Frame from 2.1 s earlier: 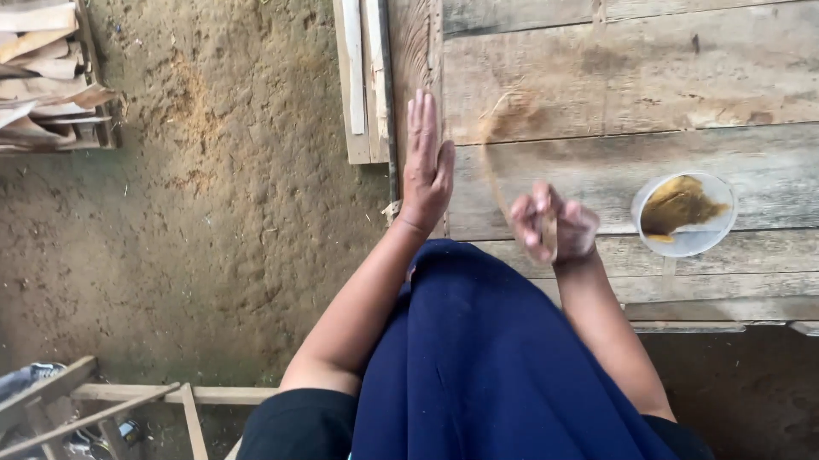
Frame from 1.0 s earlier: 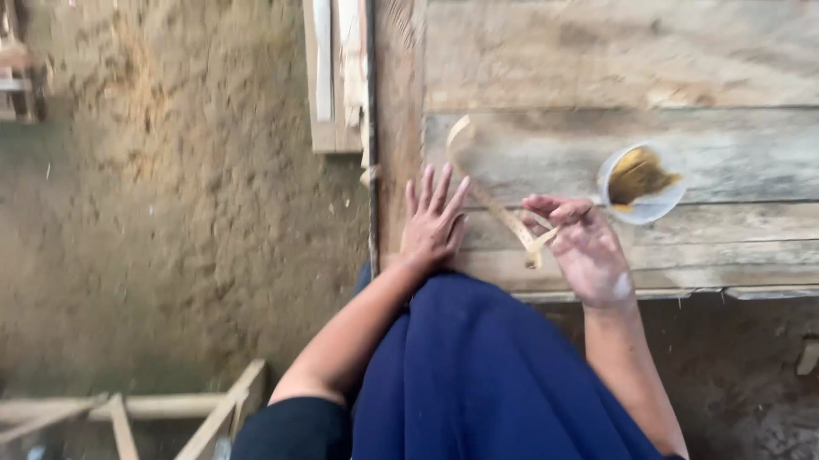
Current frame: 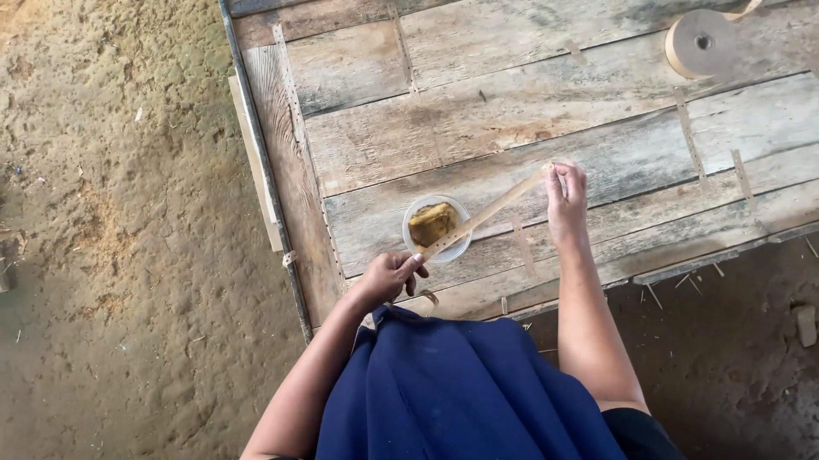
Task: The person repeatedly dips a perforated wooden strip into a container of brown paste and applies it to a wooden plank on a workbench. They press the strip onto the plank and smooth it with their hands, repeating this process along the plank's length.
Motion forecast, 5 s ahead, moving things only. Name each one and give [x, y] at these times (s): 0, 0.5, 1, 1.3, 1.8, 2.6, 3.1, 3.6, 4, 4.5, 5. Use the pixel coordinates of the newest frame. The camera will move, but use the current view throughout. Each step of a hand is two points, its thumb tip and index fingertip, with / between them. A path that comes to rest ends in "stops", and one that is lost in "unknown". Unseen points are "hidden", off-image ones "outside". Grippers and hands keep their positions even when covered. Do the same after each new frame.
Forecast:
perforated brown tape strip: [473, 221] [436, 216] [412, 248] [404, 264] [336, 287] [313, 230] [303, 175] [307, 169] [305, 168] stops
left hand: [418, 257]/[424, 274] [409, 241]/[414, 262] [406, 246]/[413, 268] [390, 281]/[398, 312] [339, 291]/[360, 286] [292, 178]/[305, 177] [284, 114]/[279, 111] [290, 109]/[280, 101] [289, 106]/[275, 89] [290, 113]/[286, 90] [297, 128]/[289, 97]
right hand: [551, 172]/[550, 173] [526, 180]/[530, 162] [434, 268]/[420, 225] [437, 262]/[420, 220] [399, 242]/[394, 234] [314, 238]/[318, 226] [306, 188]/[310, 184] [308, 175]/[314, 175] [302, 174]/[309, 176] stops

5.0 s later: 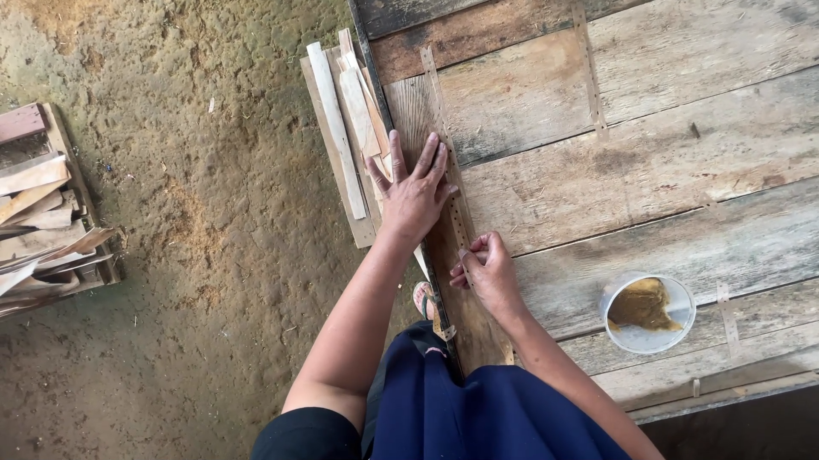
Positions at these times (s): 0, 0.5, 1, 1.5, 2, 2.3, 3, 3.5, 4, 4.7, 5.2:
perforated brown tape strip: [462, 240] [462, 241] [457, 231] [500, 305] [523, 308] [524, 312] [534, 325] [538, 355] [502, 340] [624, 435] [735, 418]
left hand: [456, 189]/[445, 149] [462, 215]/[443, 149] [464, 214]/[443, 148] [483, 192]/[440, 123] [468, 120]/[446, 83] [490, 89]/[471, 44] [495, 151]/[474, 111] [486, 126]/[458, 84] [494, 312]/[499, 310] outside [694, 427]/[689, 417]
right hand: [462, 251]/[472, 246] [464, 252]/[472, 249] [449, 256]/[447, 253] [477, 264]/[485, 256] [520, 273]/[526, 268] [520, 278]/[529, 277] [532, 292]/[538, 292] [540, 320]/[542, 321] [505, 348]/[512, 329] [625, 430]/[624, 420] [798, 427]/[783, 426]

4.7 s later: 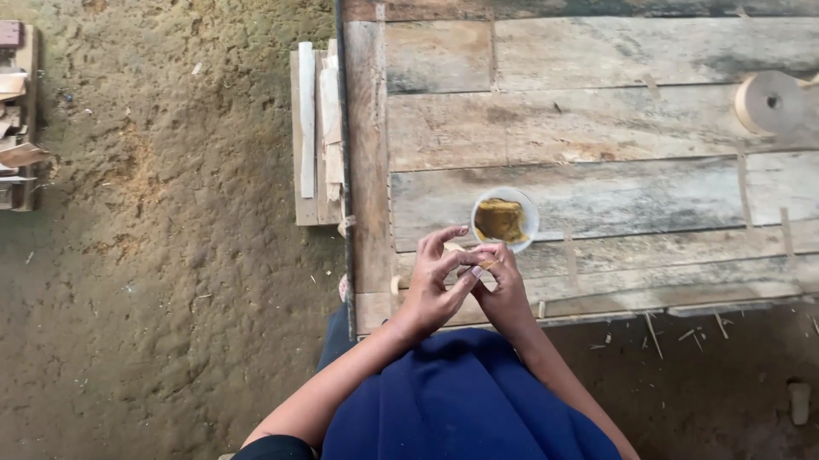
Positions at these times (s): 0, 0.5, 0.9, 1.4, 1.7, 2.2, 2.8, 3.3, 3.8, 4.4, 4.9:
perforated brown tape strip: [454, 256] [537, 259] [494, 229] [485, 245] [477, 266] [470, 307] [423, 325] [395, 315] [391, 314] [404, 334] [441, 328]
left hand: [479, 269]/[481, 260] [516, 285]/[517, 286] [487, 247]/[489, 257] [491, 252]/[492, 267] [483, 281]/[492, 298] [462, 338]/[456, 304] [394, 377]/[398, 371] [369, 337]/[366, 306] [376, 319]/[376, 290] [380, 325]/[384, 298] [384, 327]/[386, 303]
right hand: [462, 273]/[461, 259] [563, 234]/[557, 240] [548, 213]/[544, 209] [515, 257]/[484, 225] [520, 258]/[491, 220] [491, 250]/[478, 245] [413, 302]/[410, 296] [389, 304]/[391, 309] [389, 304]/[390, 312] [391, 309]/[394, 316] [415, 275]/[418, 282]

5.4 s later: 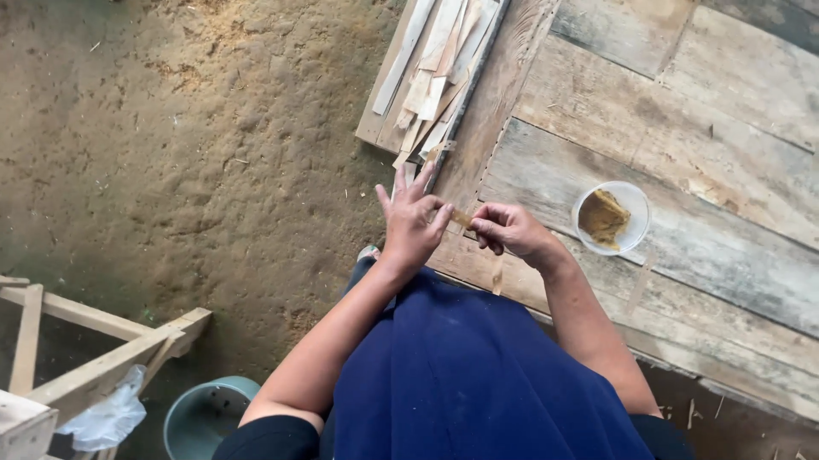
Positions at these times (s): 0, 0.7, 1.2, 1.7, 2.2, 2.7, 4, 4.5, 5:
perforated brown tape strip: [493, 245] [446, 227] [450, 223] [464, 223] [526, 255] [535, 257] [599, 230] [590, 124] [604, 18]
left hand: [452, 209]/[447, 212] [443, 255]/[441, 235] [454, 246]/[442, 223] [454, 246]/[446, 221] [483, 200]/[483, 175] [502, 206]/[512, 175] [594, 244]/[589, 261] [584, 144]/[583, 135] [540, 47]/[542, 32]
right hand: [471, 223]/[472, 229] [448, 227]/[455, 225] [451, 223]/[461, 223] [464, 211]/[465, 217] [521, 196]/[514, 205] [546, 226]/[545, 208] [600, 218]/[684, 181] [609, 100]/[599, 99] outside

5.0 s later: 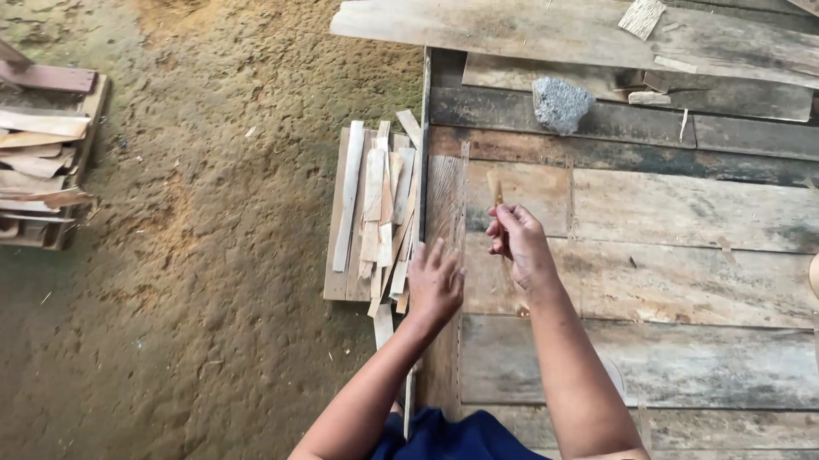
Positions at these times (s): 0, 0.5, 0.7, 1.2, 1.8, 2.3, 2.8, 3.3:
perforated brown tape strip: [504, 243] [462, 199] [466, 206] [456, 170] [480, 163] [455, 161] [449, 166] [448, 160]
left hand: [462, 273]/[458, 255] [443, 180]/[434, 147] [445, 180]/[450, 150] [447, 180]/[455, 160] [447, 180]/[454, 160] [453, 171]/[440, 150] [434, 185]/[443, 165] [436, 185]/[443, 169]
right hand: [501, 206]/[493, 213] [451, 164]/[448, 174] [454, 170]/[451, 179] [455, 173]/[452, 183] [477, 160]/[471, 171] [468, 139]/[470, 141] [447, 156]/[456, 156] [449, 155]/[468, 153]

